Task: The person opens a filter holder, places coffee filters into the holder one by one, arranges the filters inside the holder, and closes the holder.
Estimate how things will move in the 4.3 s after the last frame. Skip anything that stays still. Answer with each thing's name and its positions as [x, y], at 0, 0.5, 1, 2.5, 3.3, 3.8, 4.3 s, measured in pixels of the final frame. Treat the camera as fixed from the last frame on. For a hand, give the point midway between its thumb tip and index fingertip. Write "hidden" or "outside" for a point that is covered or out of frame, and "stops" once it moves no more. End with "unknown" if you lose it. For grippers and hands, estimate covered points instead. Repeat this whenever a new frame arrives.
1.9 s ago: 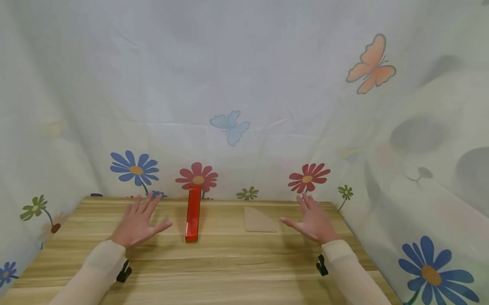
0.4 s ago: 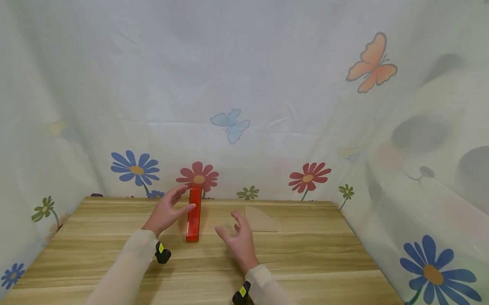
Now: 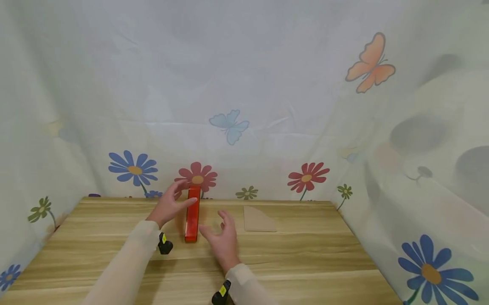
orange filter holder with translucent hinged lid: [193, 215] [193, 213] [193, 213] [194, 210] [198, 217] [201, 230] [203, 242]
left hand: [199, 189] [202, 186] [205, 190] [207, 193] [205, 198] [206, 212] [207, 225]
right hand: [214, 215] [203, 214] [199, 214] [194, 218] [200, 225] [205, 237] [208, 248]

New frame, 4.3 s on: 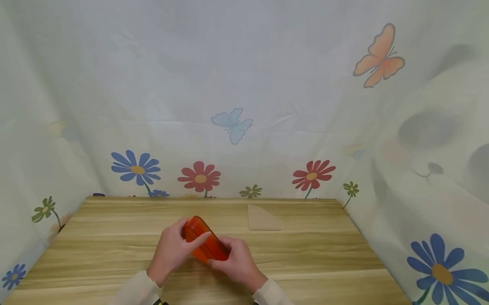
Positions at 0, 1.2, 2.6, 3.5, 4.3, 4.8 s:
orange filter holder with translucent hinged lid: [206, 242] [213, 261] [211, 263] [212, 263] stops
left hand: [211, 225] [214, 255] stops
right hand: [212, 248] [223, 266] [220, 264] [216, 247] [196, 246] [196, 246]

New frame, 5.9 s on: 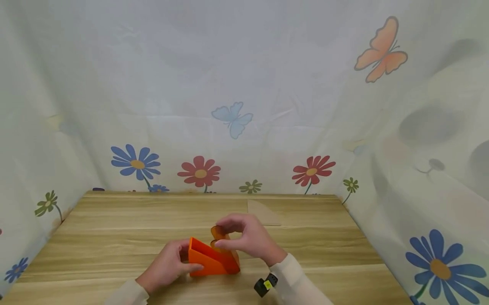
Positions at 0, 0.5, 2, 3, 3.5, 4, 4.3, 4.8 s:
right hand: [219, 231] [233, 229] [257, 232] [268, 238] [268, 237] [270, 232] [275, 214] [269, 202]

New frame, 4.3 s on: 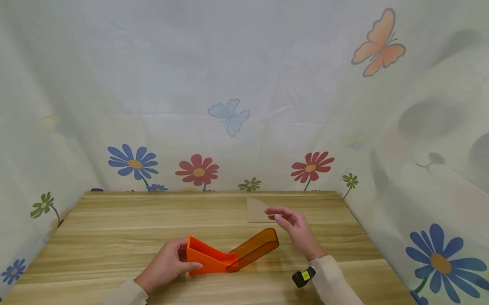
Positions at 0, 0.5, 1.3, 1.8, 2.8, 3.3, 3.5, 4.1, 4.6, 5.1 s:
right hand: [274, 211] [268, 199] [264, 201] [264, 203] [265, 205] [264, 205] [264, 205] [264, 203] stops

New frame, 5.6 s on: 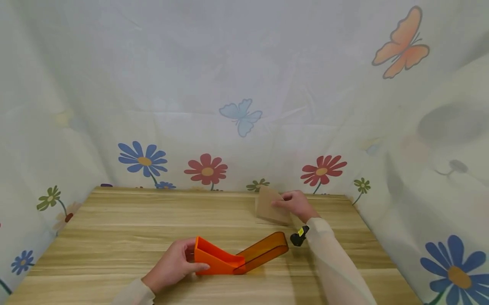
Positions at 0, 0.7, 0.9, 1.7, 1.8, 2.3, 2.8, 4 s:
brown paper coffee filter: [270, 206] [265, 203] [263, 203] [251, 212] [249, 213] [234, 227] [226, 238] [215, 251]
right hand: [278, 204] [278, 203] [275, 203] [267, 214] [263, 216] [244, 225] [235, 234] [226, 255]

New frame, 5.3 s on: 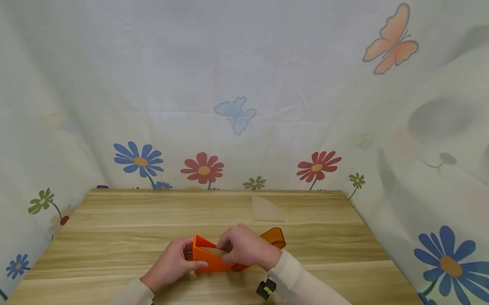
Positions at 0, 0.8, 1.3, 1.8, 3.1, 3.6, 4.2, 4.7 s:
right hand: [224, 256] [229, 243] [243, 218] [256, 199] [269, 202] stops

